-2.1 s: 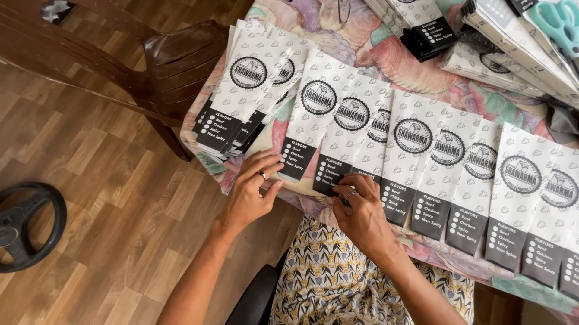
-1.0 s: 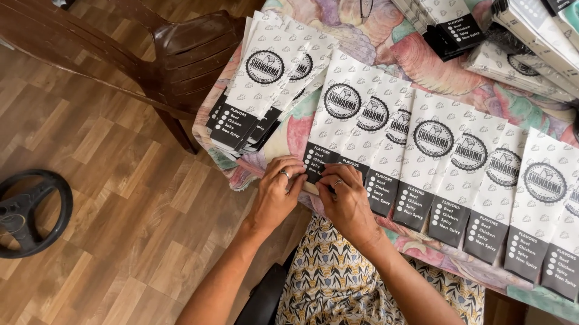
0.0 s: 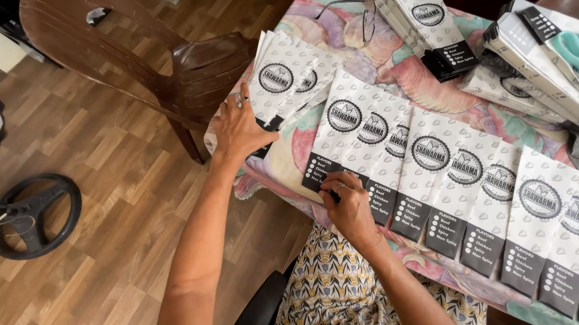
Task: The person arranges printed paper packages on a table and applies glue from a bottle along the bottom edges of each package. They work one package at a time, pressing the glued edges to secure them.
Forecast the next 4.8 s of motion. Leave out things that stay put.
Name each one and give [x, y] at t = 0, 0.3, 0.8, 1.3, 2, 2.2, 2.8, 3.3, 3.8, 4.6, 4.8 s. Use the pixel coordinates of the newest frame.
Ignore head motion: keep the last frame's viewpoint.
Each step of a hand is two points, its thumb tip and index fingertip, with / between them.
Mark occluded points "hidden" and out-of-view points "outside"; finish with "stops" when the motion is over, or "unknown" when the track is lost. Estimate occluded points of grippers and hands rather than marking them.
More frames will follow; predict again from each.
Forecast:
white and black shawarma paper package: [268, 94] [265, 91] [303, 110] [306, 117] [310, 119] [311, 120] [296, 124] stops
left hand: [282, 136]/[242, 83] [270, 123]/[252, 99] [289, 134]/[291, 122] [305, 150]/[291, 131] [277, 170]/[280, 172] [278, 168]/[282, 170] [271, 171]/[286, 163] [382, 189]/[378, 188] outside outside outside
right hand: [321, 193]/[323, 190] [321, 191]/[322, 190] [321, 190]/[321, 188] [324, 189]/[319, 185] [290, 178]/[294, 177] [291, 174]/[295, 176] [283, 181]/[289, 169] outside outside outside outside

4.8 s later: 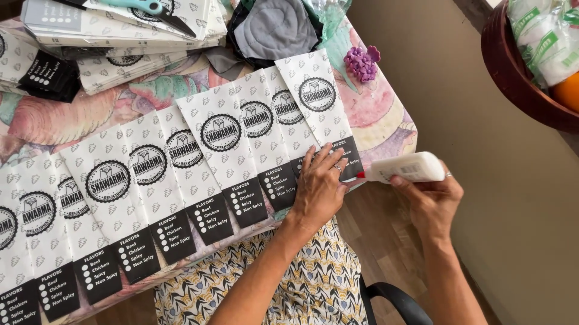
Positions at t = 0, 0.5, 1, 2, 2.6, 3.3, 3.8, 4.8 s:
white glue bottle with red tip: [404, 169] [390, 174] [390, 177] [398, 177] [419, 175] [368, 187] [373, 187] [370, 192]
left hand: [346, 187]/[345, 163] [349, 185]/[345, 163] [346, 186]/[344, 162] [356, 176]/[348, 163] [336, 168]/[346, 165] [316, 196]/[314, 184] [315, 201]/[314, 184] [304, 186]/[315, 185]
right hand: [390, 177]/[410, 164] [379, 182]/[397, 171] [381, 187]/[401, 177] [385, 184]/[405, 174] [409, 180]/[429, 173] [360, 197]/[377, 184] [365, 194]/[382, 183] [360, 197]/[378, 187]

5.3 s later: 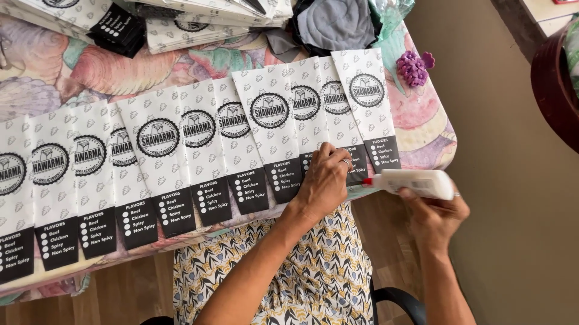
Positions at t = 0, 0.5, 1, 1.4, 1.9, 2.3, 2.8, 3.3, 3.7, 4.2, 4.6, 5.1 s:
white glue bottle with red tip: [413, 183] [387, 183] [361, 187] [358, 188] [374, 184] [388, 182] [370, 189] [369, 186] [398, 183] [350, 189] [347, 189] [355, 189]
left hand: [338, 171]/[349, 173] [321, 183]/[321, 180] [317, 198]/[322, 177] [322, 198]/[323, 177] [320, 181]/[323, 177] [311, 178]/[323, 177] [310, 177]/[323, 177] [311, 178]/[325, 177] [314, 178]/[324, 179] [293, 198]/[290, 189] [290, 205]/[288, 186] [285, 204]/[289, 185]
right hand: [398, 192]/[418, 185] [374, 192]/[393, 181] [351, 199]/[365, 185] [348, 200]/[362, 187] [364, 194]/[379, 183] [377, 190]/[394, 178] [359, 199]/[374, 187] [355, 195]/[371, 184] [385, 190]/[404, 181] [340, 203]/[355, 185] [339, 204]/[351, 185] [345, 202]/[359, 184]

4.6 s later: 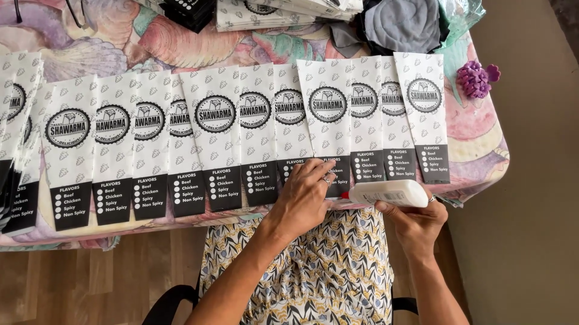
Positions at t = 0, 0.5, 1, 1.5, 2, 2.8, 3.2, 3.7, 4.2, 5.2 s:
white glue bottle with red tip: [388, 193] [397, 194] [394, 194] [370, 197] [368, 197] [355, 195] [348, 196] [338, 196] [348, 198] [370, 199]
left hand: [328, 200]/[329, 181] [322, 199]/[329, 180] [334, 197]/[330, 180] [327, 187]/[329, 181] [322, 184]/[329, 182] [293, 198]/[296, 191] [290, 207]/[297, 190] [295, 207]/[297, 191] [294, 200]/[298, 191] [282, 196]/[299, 185]
right hand: [377, 206]/[393, 189] [385, 205]/[402, 190] [381, 204]/[399, 191] [359, 209]/[375, 196] [354, 208]/[371, 195] [346, 209]/[360, 191] [342, 208]/[351, 192] [334, 208]/[343, 192] [342, 211]/[353, 196] [364, 210]/[376, 208]

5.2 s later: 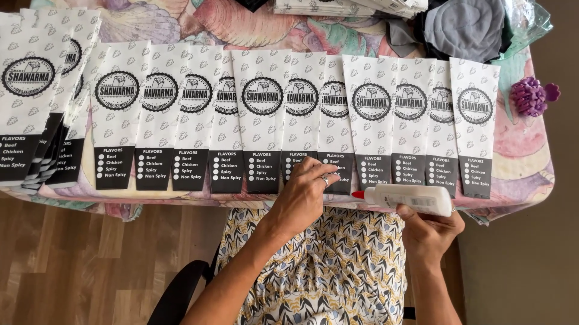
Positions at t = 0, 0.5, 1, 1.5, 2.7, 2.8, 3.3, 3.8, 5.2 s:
white glue bottle with red tip: [407, 199] [355, 187] [359, 187] [361, 188] [332, 192] [337, 191] [349, 187] [295, 187] [327, 186]
left hand: [316, 184]/[335, 175] [293, 192]/[299, 179] [289, 196]/[297, 179] [299, 197]/[298, 180] [284, 185]/[300, 178] [287, 182]/[301, 178] [263, 178]/[267, 175] [252, 202]/[261, 183] [253, 194]/[266, 182]
right hand: [400, 209]/[412, 208] [346, 201]/[360, 184] [352, 198]/[362, 182] [353, 201]/[365, 183] [326, 205]/[339, 189] [330, 206]/[345, 187] [339, 197]/[355, 180] [292, 202]/[299, 186] [323, 199]/[331, 181]

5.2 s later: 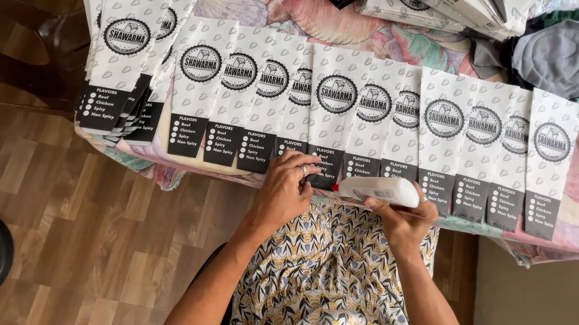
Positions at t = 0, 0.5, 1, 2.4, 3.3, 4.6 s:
white glue bottle with red tip: [378, 190] [365, 190] [349, 181] [334, 177] [334, 175] [321, 161]
left hand: [303, 184]/[318, 175] [299, 178]/[314, 175] [278, 177]/[282, 171] [280, 180]/[281, 171] [269, 175]/[285, 170] [247, 168]/[247, 162]
right hand: [370, 203]/[384, 186] [360, 200]/[373, 183] [344, 193]/[356, 177] [328, 191]/[338, 175] [327, 188]/[336, 171] [315, 171]/[324, 153]

